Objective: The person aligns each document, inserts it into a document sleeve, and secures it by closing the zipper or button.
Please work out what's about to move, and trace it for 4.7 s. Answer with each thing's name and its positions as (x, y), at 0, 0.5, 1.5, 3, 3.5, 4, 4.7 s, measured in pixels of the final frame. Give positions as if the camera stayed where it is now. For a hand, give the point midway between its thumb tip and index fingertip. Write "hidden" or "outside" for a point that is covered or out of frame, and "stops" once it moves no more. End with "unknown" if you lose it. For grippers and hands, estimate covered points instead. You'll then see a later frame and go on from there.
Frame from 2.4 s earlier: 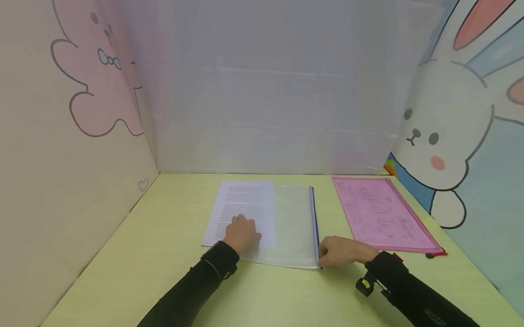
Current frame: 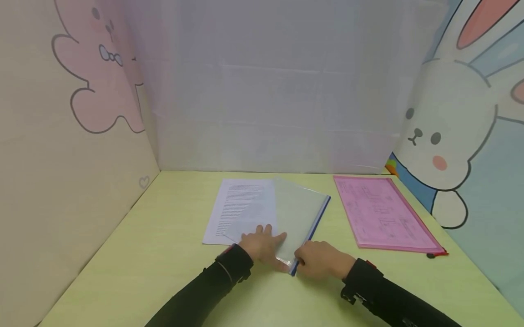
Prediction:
right hand: (303, 266) (303, 264) (307, 254) (310, 244) (313, 237) (314, 236) (317, 228)

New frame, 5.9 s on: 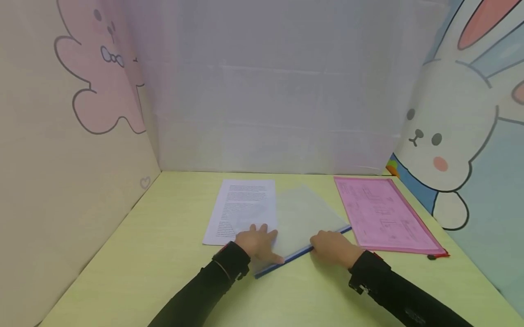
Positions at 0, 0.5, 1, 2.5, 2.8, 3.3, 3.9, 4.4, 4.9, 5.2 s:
right hand: (317, 251) (316, 254) (321, 250) (330, 246) (330, 245) (337, 243) (340, 242) (342, 240) (346, 238) (348, 238)

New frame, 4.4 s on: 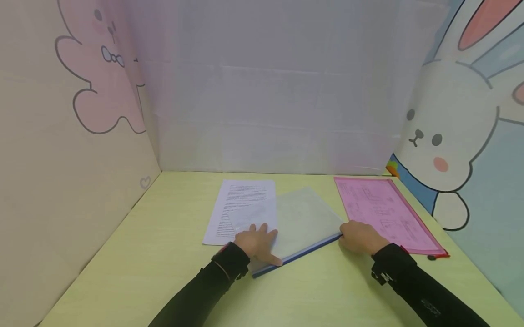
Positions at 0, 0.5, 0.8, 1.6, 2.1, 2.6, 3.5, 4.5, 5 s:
clear document sleeve with blue zipper: (288, 228) (288, 228) (289, 228) (288, 228) (288, 227) (288, 228) (286, 233) (280, 239) (279, 239)
right hand: (342, 240) (346, 238) (348, 238) (352, 236) (328, 235) (304, 239) (305, 244) (301, 237) (294, 242)

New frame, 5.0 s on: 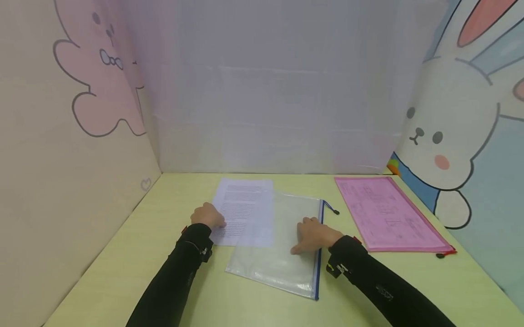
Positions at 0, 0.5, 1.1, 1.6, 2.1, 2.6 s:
clear document sleeve with blue zipper: (280, 240) (280, 239) (279, 227) (274, 229) stops
white printed paper document: (242, 213) (241, 212) (234, 189) (254, 153) (277, 148) (285, 167)
left hand: (215, 219) (214, 218) (212, 190) (226, 171) (251, 177) (268, 193)
right hand: (296, 242) (295, 242) (287, 231) (283, 204) (296, 176) (300, 189)

